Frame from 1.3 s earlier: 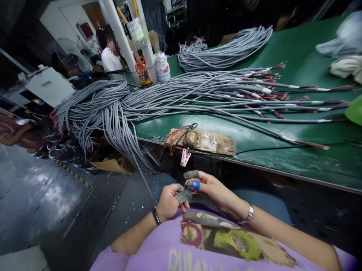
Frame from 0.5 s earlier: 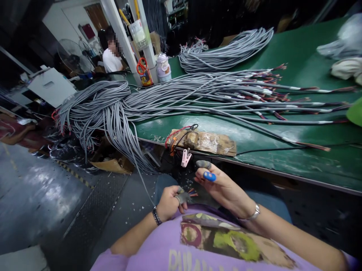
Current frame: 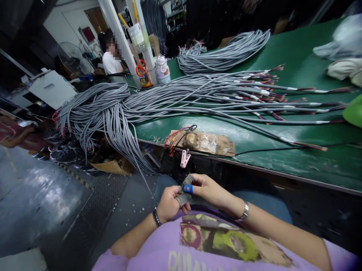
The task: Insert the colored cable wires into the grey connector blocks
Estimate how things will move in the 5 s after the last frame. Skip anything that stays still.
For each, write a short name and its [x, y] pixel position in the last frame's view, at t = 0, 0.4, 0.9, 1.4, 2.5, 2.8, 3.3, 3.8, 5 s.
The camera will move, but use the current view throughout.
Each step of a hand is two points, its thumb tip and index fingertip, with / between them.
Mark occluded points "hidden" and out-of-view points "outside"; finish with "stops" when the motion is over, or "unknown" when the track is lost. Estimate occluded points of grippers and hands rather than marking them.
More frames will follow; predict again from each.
grey cable with colored wire ends: [183, 192] [183, 190] [183, 191] [180, 182] [184, 176] [180, 178] [179, 177] [178, 181] [182, 182]
left hand: [192, 194]/[188, 201] [190, 191]/[188, 202] [193, 192]/[190, 203] [179, 180]/[181, 189] [185, 175]/[186, 182] [180, 179]/[182, 184] [182, 180]/[183, 185] [181, 181]/[182, 187] [187, 182]/[185, 191]
right hand: [184, 188]/[188, 190] [184, 187]/[186, 188] [181, 186]/[187, 188] [189, 159]/[188, 168] [191, 151]/[182, 160] [191, 154]/[183, 164] [184, 172]/[185, 176] [183, 178]/[187, 182] [187, 164]/[191, 171]

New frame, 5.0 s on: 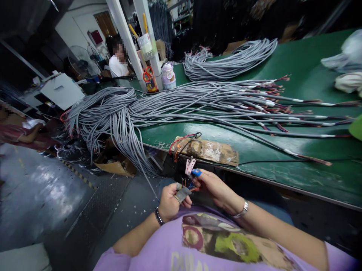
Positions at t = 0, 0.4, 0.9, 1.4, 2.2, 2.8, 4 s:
grey cable with colored wire ends: [186, 188] [185, 186] [182, 181] [185, 180] [183, 186] [186, 182] [187, 186]
left hand: [191, 189]/[189, 197] [191, 184]/[189, 196] [183, 181]/[185, 187] [187, 180]/[187, 188] [189, 185]/[187, 195] [186, 181]/[187, 189] [193, 188]/[190, 196]
right hand: [191, 172]/[195, 178] [187, 182]/[188, 178] [194, 160]/[189, 170] [194, 159]/[188, 169] [184, 181]/[187, 184] [195, 161]/[188, 169] [189, 184]/[194, 187]

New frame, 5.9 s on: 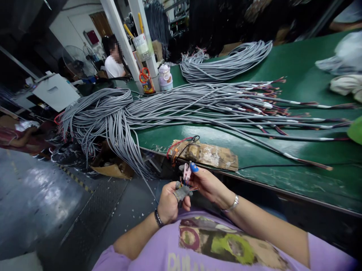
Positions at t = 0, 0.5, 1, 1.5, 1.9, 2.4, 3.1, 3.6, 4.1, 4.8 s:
grey cable with colored wire ends: [183, 187] [182, 189] [181, 185] [183, 185] [179, 188] [182, 192] [174, 187] [180, 186] [183, 186] [180, 185]
left hand: [188, 187]/[187, 194] [185, 190]/[184, 196] [184, 184]/[185, 191] [186, 185]/[186, 191] [183, 188]/[183, 194] [193, 195]/[190, 202] [177, 186]/[178, 191] [182, 187]/[184, 192] [186, 186]/[187, 191] [182, 187]/[183, 191]
right hand: [190, 165]/[186, 172] [191, 165]/[186, 174] [190, 167]/[190, 175] [193, 163]/[186, 172] [196, 167]/[188, 177] [184, 189]/[189, 192] [183, 192]/[188, 194] [189, 170]/[188, 179] [193, 163]/[186, 172] [191, 168]/[184, 171]

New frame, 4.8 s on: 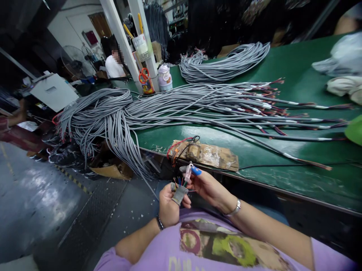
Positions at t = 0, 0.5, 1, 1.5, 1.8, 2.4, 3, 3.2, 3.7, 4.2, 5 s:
left hand: [182, 188]/[184, 192] [183, 185]/[185, 190] [185, 185]/[186, 191] [183, 188]/[185, 193] [180, 188]/[182, 193] [183, 186]/[184, 190] [185, 187]/[185, 192] [184, 187]/[184, 192] [183, 191]/[183, 196] [185, 192]/[185, 199] [189, 187]/[188, 194]
right hand: [191, 168]/[185, 172] [192, 168]/[187, 173] [192, 169]/[186, 170] [196, 166]/[188, 173] [191, 168]/[187, 174] [193, 166]/[187, 173] [193, 165]/[185, 170] [193, 165]/[184, 169] [190, 185]/[189, 188] [191, 178]/[194, 184] [192, 164]/[184, 170]

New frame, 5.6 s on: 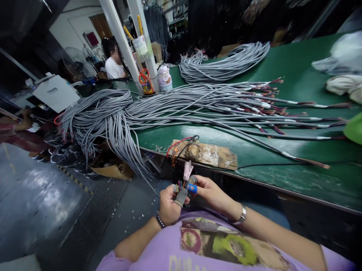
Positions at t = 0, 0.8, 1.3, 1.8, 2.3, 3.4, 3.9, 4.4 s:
grey cable with colored wire ends: [182, 188] [181, 184] [181, 189] [174, 185] [180, 185] [148, 201] hidden hidden
bunch of grey cables: hidden hidden hidden hidden hidden hidden [189, 122] [180, 131]
left hand: [187, 190]/[187, 197] [182, 189]/[182, 193] [183, 189]/[182, 193] [177, 186]/[176, 186] [181, 183]/[180, 182] [161, 168]/[164, 164] [173, 126]/[169, 116] [177, 136]/[171, 128]
right hand: [188, 187]/[191, 190] [192, 168]/[187, 176] [191, 163]/[184, 170] [192, 163]/[184, 171] [191, 163]/[184, 168] [209, 161]/[207, 164] [212, 139]/[208, 141] [213, 139]/[208, 142]

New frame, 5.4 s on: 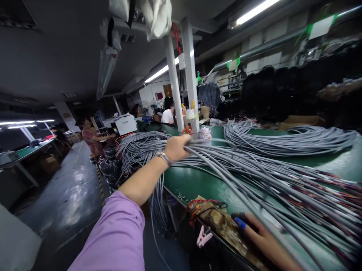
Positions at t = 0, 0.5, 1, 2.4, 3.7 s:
bunch of grey cables: [195, 152] [204, 194] outside outside outside

